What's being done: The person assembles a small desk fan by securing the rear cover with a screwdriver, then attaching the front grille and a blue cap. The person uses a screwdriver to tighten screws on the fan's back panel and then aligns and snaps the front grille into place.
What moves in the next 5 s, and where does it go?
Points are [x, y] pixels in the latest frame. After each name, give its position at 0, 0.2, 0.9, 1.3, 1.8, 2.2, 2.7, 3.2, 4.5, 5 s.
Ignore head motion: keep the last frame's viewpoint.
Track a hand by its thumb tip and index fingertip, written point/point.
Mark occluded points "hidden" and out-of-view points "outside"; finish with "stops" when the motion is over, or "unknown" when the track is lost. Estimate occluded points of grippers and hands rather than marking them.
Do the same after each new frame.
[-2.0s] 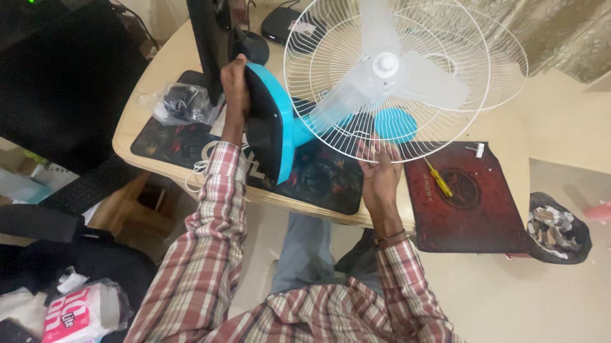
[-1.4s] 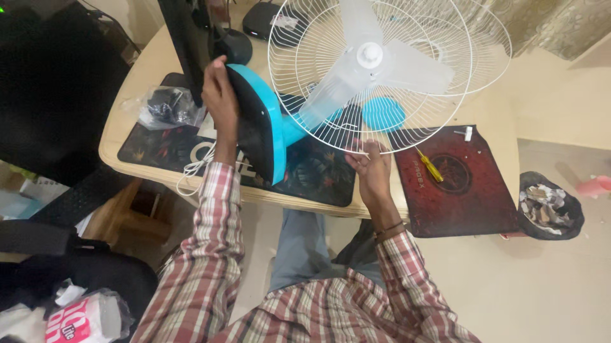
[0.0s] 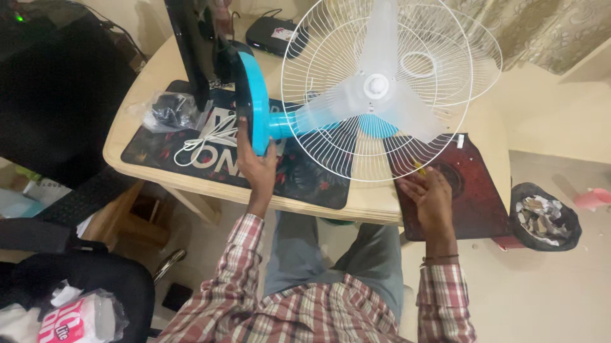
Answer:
white wire front grille: [418, 61] [418, 61] [418, 61] [418, 61] [418, 61] [418, 61] [443, 47] [537, 37] [476, 70] [526, 88]
left hand: [269, 137]/[243, 118] [269, 134]/[240, 115] [342, 152]/[339, 133] [344, 143]/[336, 122] [340, 143]/[332, 121] [341, 142]/[334, 122] [340, 142]/[334, 121] [341, 141]/[334, 121] [308, 141]/[294, 131] [306, 129]/[308, 126]
right hand: [430, 170]/[420, 167] [424, 168]/[416, 163] [412, 169]/[410, 157] [449, 176]/[448, 168] [461, 111]/[473, 93] [437, 109]/[442, 95] [453, 102]/[450, 93] [524, 107]/[530, 113] [471, 170]/[471, 166] [507, 183]/[507, 180]

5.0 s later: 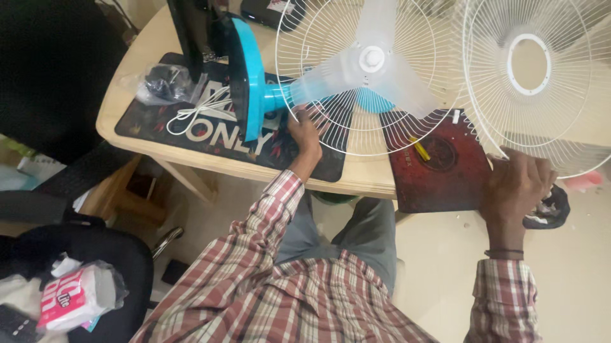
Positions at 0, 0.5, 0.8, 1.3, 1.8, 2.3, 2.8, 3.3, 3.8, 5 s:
white wire front grille: [531, 67] [537, 61] [553, 57] [465, 46] [393, 59] [417, 59] [425, 76] [419, 81] [418, 85] [387, 87]
round blue cap: [376, 98] [376, 98] [376, 98] [376, 98] [376, 98] [376, 98] [376, 98] [408, 106] [411, 109] [421, 86]
left hand: [303, 106]/[305, 104] [297, 104]/[300, 100] [298, 106]/[299, 102] [349, 122]/[329, 99] [333, 121]/[318, 104] [334, 119]/[324, 102] [342, 124]/[332, 107] [335, 127]/[327, 111] [335, 131]/[328, 114] [312, 123]/[304, 107]
right hand: [502, 166]/[503, 163] [505, 121]/[511, 124] [510, 124]/[513, 128] [437, 154]/[436, 150] [450, 157]/[481, 146] [452, 101]/[455, 87] [429, 83]/[430, 72] [453, 77]/[456, 67] [483, 67]/[487, 63] [436, 96]/[444, 92]

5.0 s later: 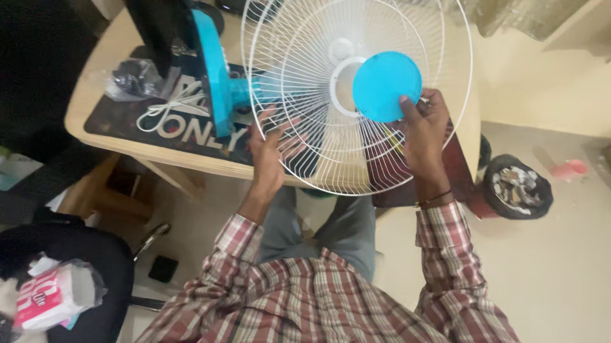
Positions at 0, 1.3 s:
white wire front grille: [357, 87] [339, 13]
round blue cap: [387, 87] [480, 128]
left hand: [279, 126]/[272, 109] [217, 53]/[236, 40]
right hand: [404, 97]/[413, 92] [503, 145]/[505, 133]

